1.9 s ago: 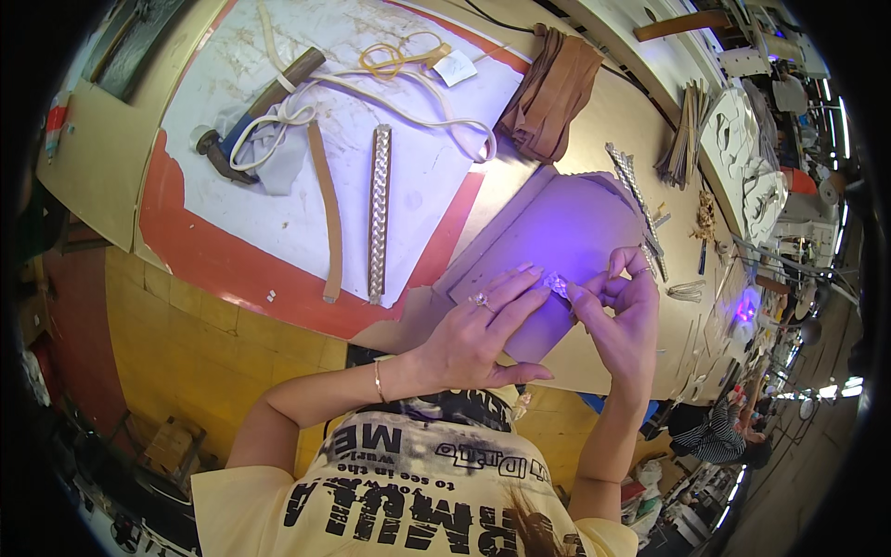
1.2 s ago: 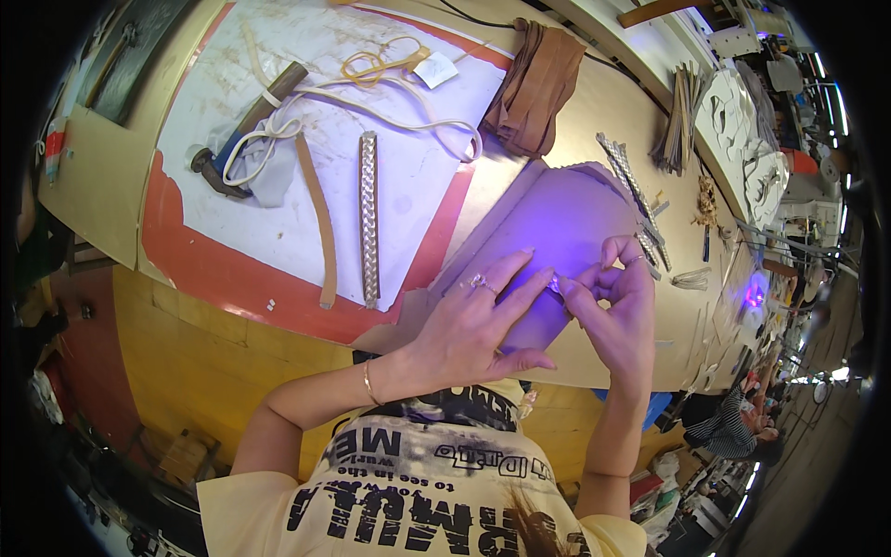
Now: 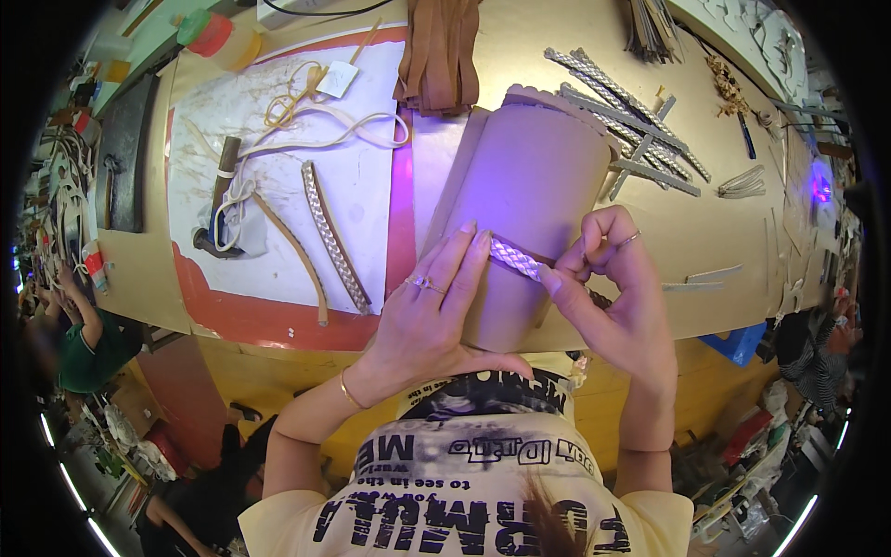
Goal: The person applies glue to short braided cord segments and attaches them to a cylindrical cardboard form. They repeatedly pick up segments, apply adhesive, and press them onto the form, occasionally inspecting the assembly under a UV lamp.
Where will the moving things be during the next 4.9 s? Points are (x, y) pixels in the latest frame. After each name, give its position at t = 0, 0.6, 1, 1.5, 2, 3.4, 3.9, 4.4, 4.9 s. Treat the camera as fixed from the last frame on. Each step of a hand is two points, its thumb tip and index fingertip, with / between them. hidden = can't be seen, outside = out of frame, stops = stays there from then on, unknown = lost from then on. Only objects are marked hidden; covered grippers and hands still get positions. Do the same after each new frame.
silver braided strap with brown backing: (526, 263) (531, 265) (547, 271) (544, 270) (491, 263) (518, 272) (496, 264) (510, 271) (505, 270)
left hand: (522, 366)/(480, 235) (537, 373)/(515, 257) (534, 368)/(509, 253) (529, 363)/(503, 251) (498, 361)/(434, 237) (515, 363)/(492, 253) (498, 368)/(470, 241) (505, 366)/(490, 247) (505, 368)/(487, 247)
right hand: (546, 277)/(581, 250) (548, 275)/(577, 242) (564, 280)/(588, 259) (558, 273)/(583, 257) (518, 271)/(543, 237) (539, 282)/(568, 252) (517, 273)/(543, 237) (547, 288)/(570, 254) (541, 282)/(573, 251)

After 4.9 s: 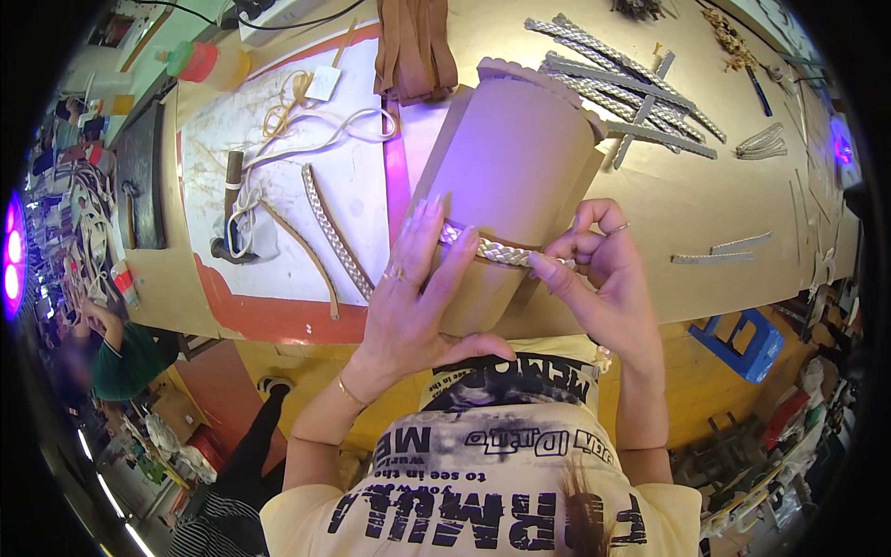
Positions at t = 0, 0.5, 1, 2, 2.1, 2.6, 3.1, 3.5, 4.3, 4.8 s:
silver braided strap with brown backing: (493, 251) (483, 248) (494, 253) (474, 250) (475, 250) (489, 260) (482, 236) (512, 218) (488, 207) (491, 202)
curved cardboard form: (504, 192) (505, 196) (509, 200) (507, 201) (508, 202) (510, 200) (510, 200) (502, 198) (495, 196) (487, 215)
left hand: (510, 355)/(475, 229) (510, 347)/(464, 229) (508, 341)/(495, 247) (506, 351)/(485, 246) (506, 353)/(483, 246) (425, 287)/(404, 184) (480, 291)/(452, 187) (485, 126)/(451, 90) (477, 122)/(474, 93) (385, 112)/(396, 98)
right hand: (540, 261)/(573, 226) (530, 258)/(562, 231) (546, 270)/(566, 242) (522, 256)/(550, 234) (517, 255)/(550, 239) (562, 264)/(586, 254) (520, 291)/(529, 276) (486, 297)/(506, 211) (494, 326)/(505, 241) (552, 303)/(580, 248)

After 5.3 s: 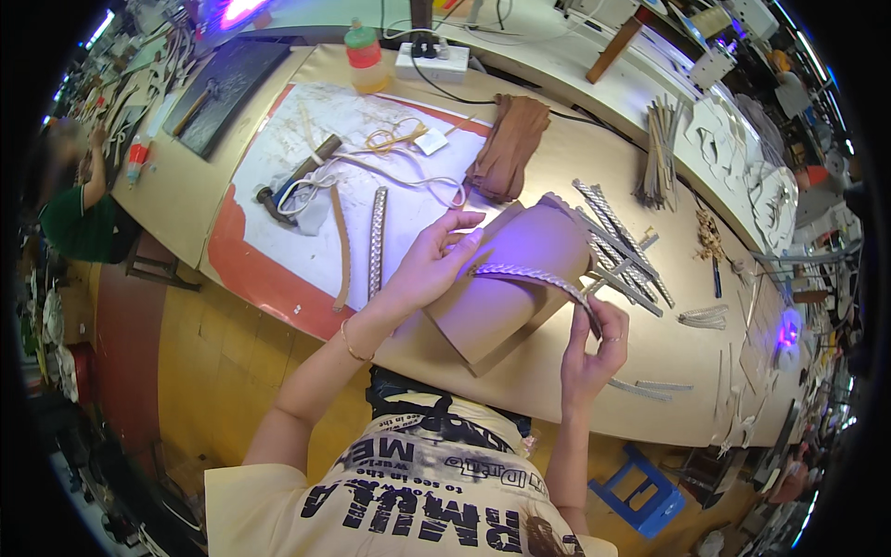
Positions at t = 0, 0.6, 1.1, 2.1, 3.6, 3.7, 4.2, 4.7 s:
silver braided strap with brown backing: (540, 277) (524, 275) (442, 127) (399, 141) (453, 129) (467, 128) (461, 151) (453, 160)
silver braided strap with brown backing: (376, 246) (376, 246) (376, 246) (376, 246) (376, 246) (376, 246) (352, 148) (330, 156)
left hand: (479, 235)/(485, 221) (481, 238)/(485, 228) (383, 94)/(397, 70) (321, 83)/(328, 74) (376, 169)/(369, 169) (385, 199)/(366, 198) (367, 167)/(361, 152) (358, 117)/(361, 89)
right hand: (573, 311)/(584, 298) (570, 304)/(565, 288) (466, 188)/(468, 179) (490, 146)/(442, 162) (438, 154)/(436, 158) (452, 147)/(447, 153) (458, 168)/(452, 174) (449, 180)/(445, 181)

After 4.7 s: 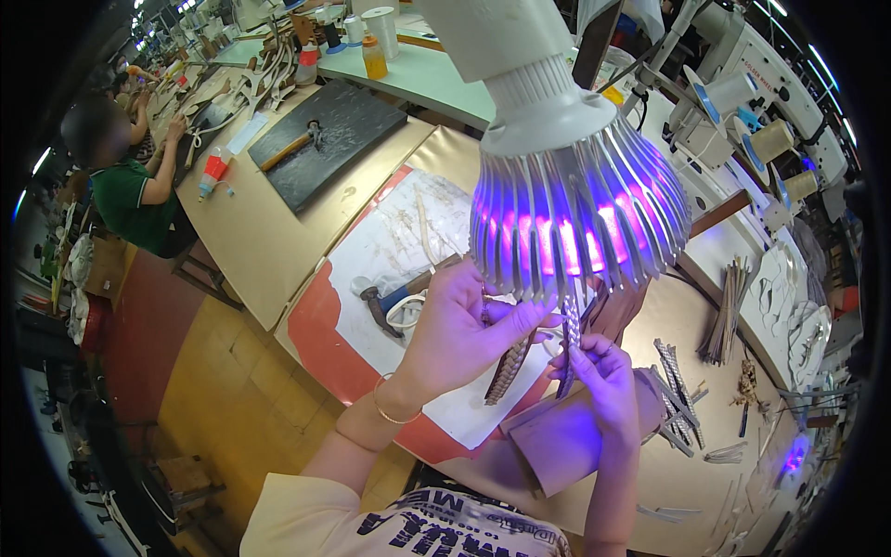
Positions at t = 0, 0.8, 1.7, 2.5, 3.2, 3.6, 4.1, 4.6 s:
silver braided strap with brown backing: (572, 320) (606, 307) (643, 295) (626, 273) (582, 269) (578, 268) (529, 309) (535, 302)
silver braided strap with brown backing: (514, 355) (498, 274) (430, 209) (425, 193) (371, 191) (377, 194) (467, 316) (473, 290)
left hand: (537, 308)/(541, 270) (415, 178)/(426, 164) (388, 186)/(387, 172) (401, 174)/(408, 165) (384, 193)/(394, 178) (390, 199)/(397, 184) (492, 267)/(501, 264) (514, 278)/(516, 268)
right hand: (573, 351)/(566, 346) (589, 343)/(578, 315) (581, 306)/(608, 280) (586, 275)/(595, 252) (593, 260)/(580, 249) (578, 275)/(570, 259) (524, 355)/(515, 339) (527, 353)/(526, 329)

